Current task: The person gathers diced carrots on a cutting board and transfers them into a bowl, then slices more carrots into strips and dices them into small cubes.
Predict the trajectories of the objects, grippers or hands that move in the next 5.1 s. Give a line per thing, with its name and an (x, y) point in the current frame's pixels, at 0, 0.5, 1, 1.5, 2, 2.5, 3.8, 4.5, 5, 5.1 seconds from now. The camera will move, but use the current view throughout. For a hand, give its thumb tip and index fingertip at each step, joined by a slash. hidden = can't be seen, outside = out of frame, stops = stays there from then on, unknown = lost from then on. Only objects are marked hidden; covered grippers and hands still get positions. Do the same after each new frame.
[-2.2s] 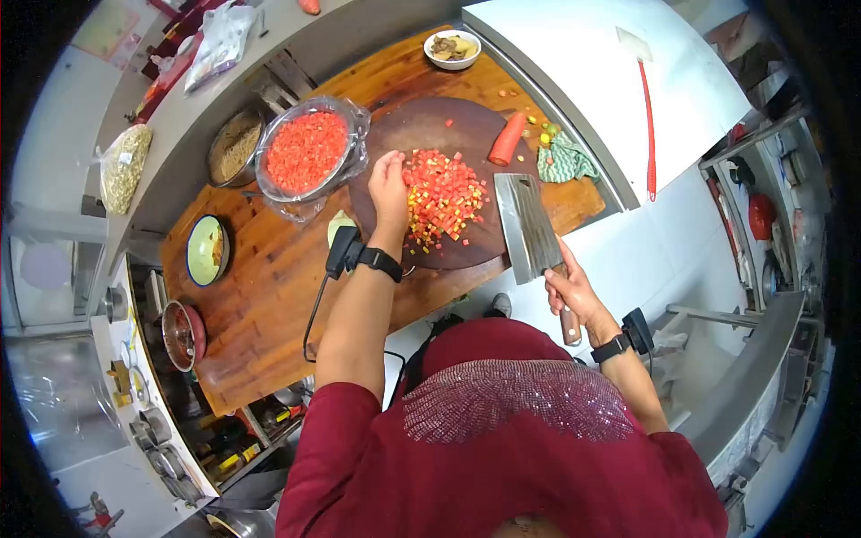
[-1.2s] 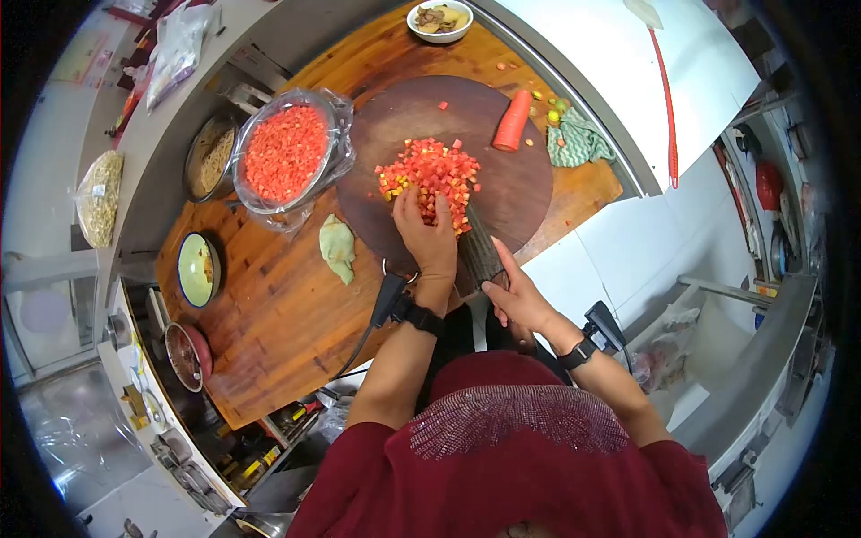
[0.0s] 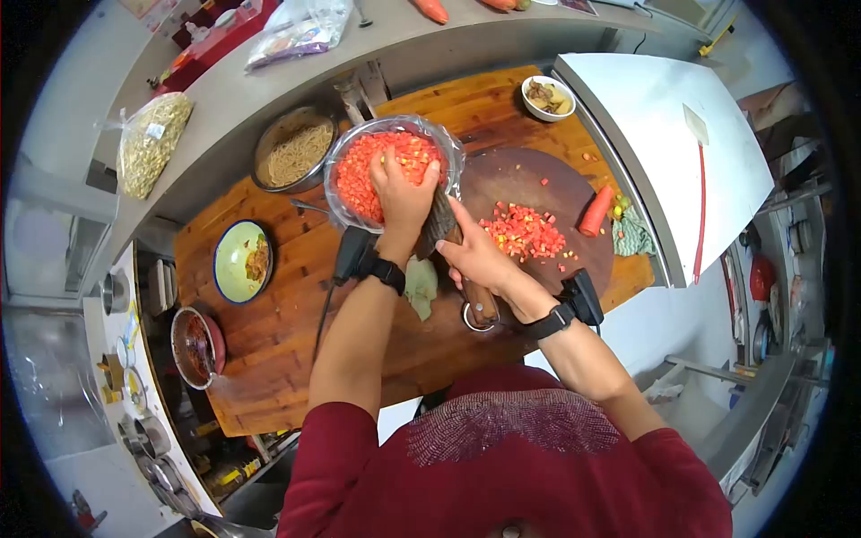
cleaver with wooden handle: (439, 226) (550, 273) (620, 267) (633, 273) (590, 272) (539, 296) (540, 293) (556, 291) (574, 282) (572, 285)
left hand: (430, 164)/(389, 146) (402, 152)/(395, 142) (549, 210)/(549, 205) (561, 211)/(565, 202) (495, 270)/(495, 262) (490, 281)/(487, 277) (487, 283)/(486, 279) (483, 290)/(484, 286) (493, 254)/(491, 247) (493, 253)/(490, 245)
right hand: (443, 244)/(455, 197) (576, 334)/(580, 285) (630, 323)/(639, 284) (641, 326)/(649, 287) (613, 325)/(617, 279) (579, 336)/(563, 299) (585, 337)/(565, 298) (604, 331)/(588, 304) (604, 326)/(600, 289) (601, 329)/(598, 291)

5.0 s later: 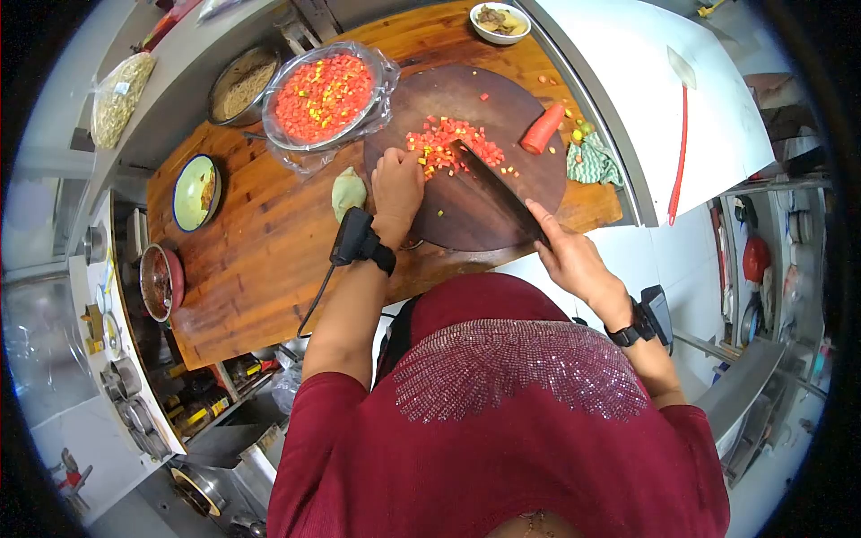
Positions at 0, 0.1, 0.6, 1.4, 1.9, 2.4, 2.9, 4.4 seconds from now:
cleaver with wooden handle: (500, 191) (497, 193) (488, 192) (492, 211) (484, 218) (485, 199) (509, 217) (536, 219)
left hand: (419, 166)/(417, 159) (418, 165)/(415, 157) (427, 163)/(423, 161) (443, 204)/(441, 199) (444, 207)/(445, 199) (431, 193)/(432, 188) (477, 201)/(478, 158) (468, 137)/(474, 128)
right hand: (540, 246)/(532, 200) (537, 249)/(529, 202) (533, 250)/(524, 203) (547, 268)/(531, 223) (549, 271)/(524, 229) (571, 253)/(530, 222) (570, 257)/(540, 236) (601, 264)/(580, 242)

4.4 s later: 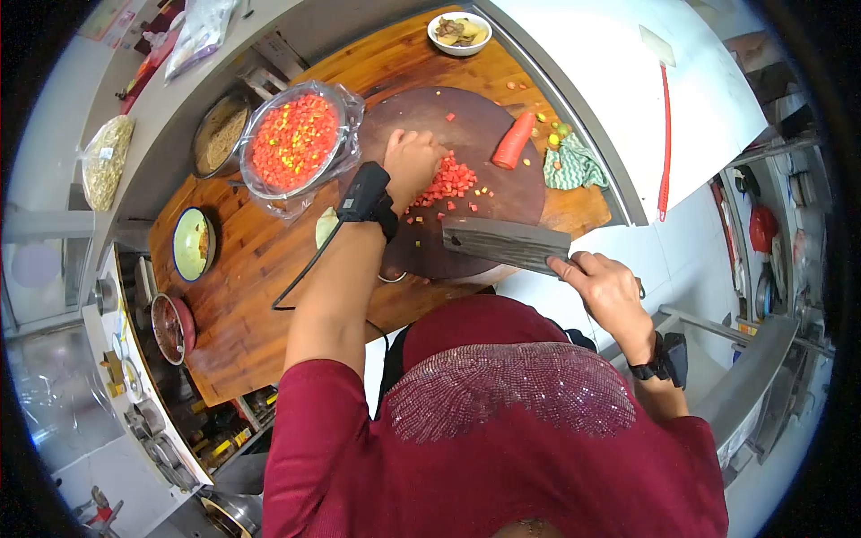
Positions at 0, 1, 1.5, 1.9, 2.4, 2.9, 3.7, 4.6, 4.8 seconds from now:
cleaver with wooden handle: (509, 243) (475, 241) (469, 247) (491, 250) (518, 207) (525, 205) (449, 248) (442, 258) (442, 259)
left hand: (437, 163)/(443, 153) (426, 234)/(420, 230) (427, 237)/(423, 235) (424, 239)/(420, 237) (424, 175)/(424, 170) (425, 169)/(421, 173) (404, 247)/(400, 241) stops
right hand: (582, 281)/(557, 262) (545, 290)/(522, 257) (547, 295)/(514, 263) (569, 297)/(537, 267) (583, 270)/(566, 234) (584, 269)/(570, 233) (529, 289)/(499, 262) (517, 304)/(488, 272) (516, 306)/(488, 271)

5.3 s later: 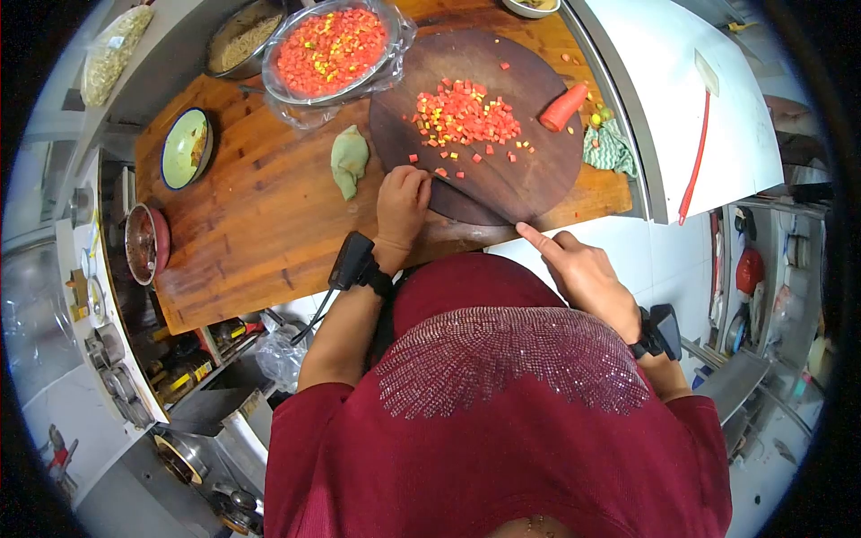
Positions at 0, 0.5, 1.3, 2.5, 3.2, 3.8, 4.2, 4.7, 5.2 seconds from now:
cleaver with wooden handle: (476, 200) (536, 196) (563, 208) (495, 180) (340, 88) (520, 143) (562, 205) (578, 198) (542, 173)
pile of diced carrots: (464, 116) (468, 111) (468, 123) (482, 114) (470, 95) (470, 95) (470, 95) (472, 99) (488, 97)
left hand: (427, 181)/(427, 176) (489, 168)/(489, 133) (466, 161)/(448, 100) (498, 135)/(486, 107) (351, 28)/(323, 12) (351, 28)/(340, 3) (442, 157)/(434, 89) (502, 78)/(504, 39) (481, 114)/(497, 78)
right hand: (559, 264)/(524, 226) (596, 248)/(566, 219) (573, 261)/(580, 241) (486, 221)/(507, 194) (342, 108)/(360, 79) (525, 218)/(548, 188) (555, 260)/(571, 243) (572, 253)/(582, 236) (544, 227)/(557, 209)

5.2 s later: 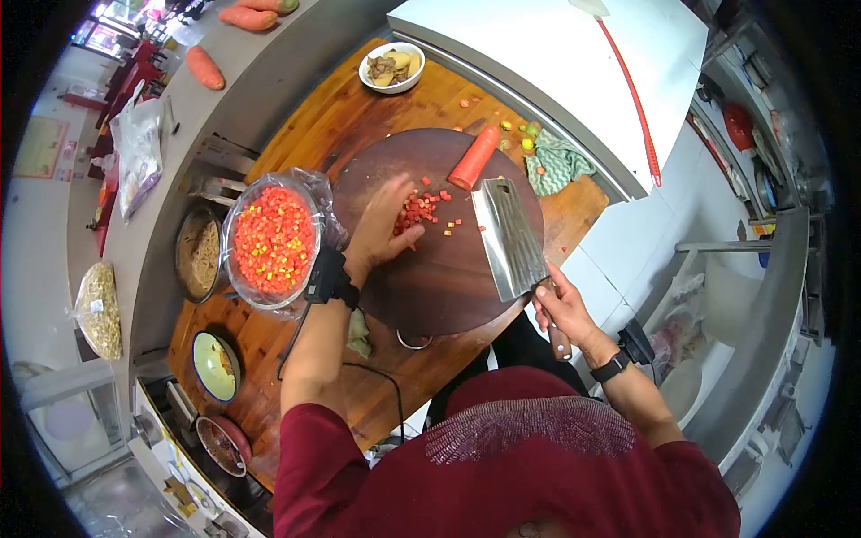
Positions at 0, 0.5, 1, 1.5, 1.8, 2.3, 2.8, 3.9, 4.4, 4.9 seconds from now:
cleaver with wooden handle: (509, 239) (467, 230) (443, 255) (370, 250) (318, 248) (580, 120) (516, 173) (444, 278) (424, 270) (435, 279)
large carrot piece: (474, 157) (474, 157) (474, 157) (474, 157) (474, 157) (474, 157) (464, 246) (445, 282) stops
pile of diced carrots: (420, 210) (429, 206) (416, 225) (267, 231) hidden hidden hidden hidden hidden hidden
left hand: (423, 233)/(416, 185) (447, 220)/(433, 185) (423, 221)/(414, 205) (267, 220)/(257, 208) (243, 235)/(243, 231) (384, 201)/(377, 180) (448, 254)/(455, 228) (444, 290)/(439, 281) stops
right hand: (536, 291)/(541, 260) (489, 282)/(495, 248) (456, 302)/(461, 264) unknown

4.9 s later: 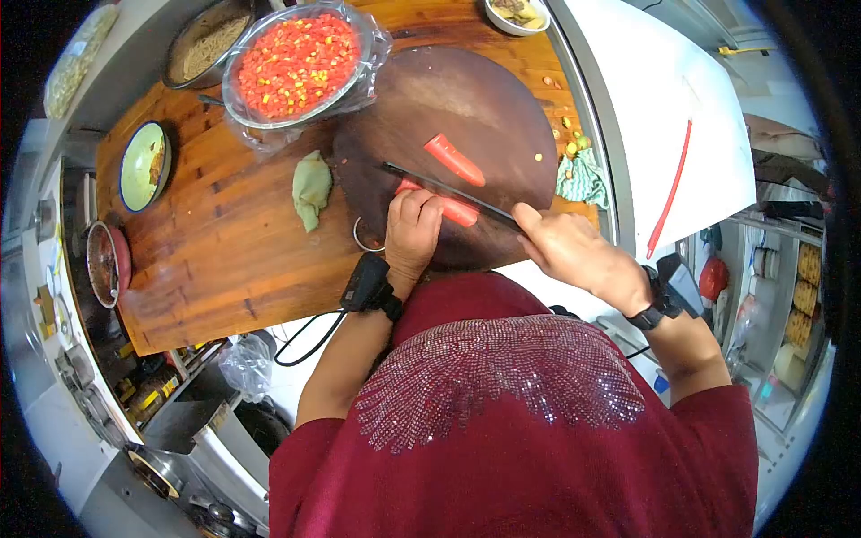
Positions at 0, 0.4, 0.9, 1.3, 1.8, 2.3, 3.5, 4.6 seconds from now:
cleaver with wooden handle: (451, 192) (442, 190) (427, 188) (457, 202) (416, 187) (442, 194) (431, 177) (457, 195)
right hand: (525, 237)/(529, 223) (517, 230)/(517, 219) (494, 229)/(500, 215) (534, 242)/(534, 227) (482, 225)/(478, 212) (513, 237)/(518, 220) (496, 216)/(497, 203) (529, 228)/(529, 214)

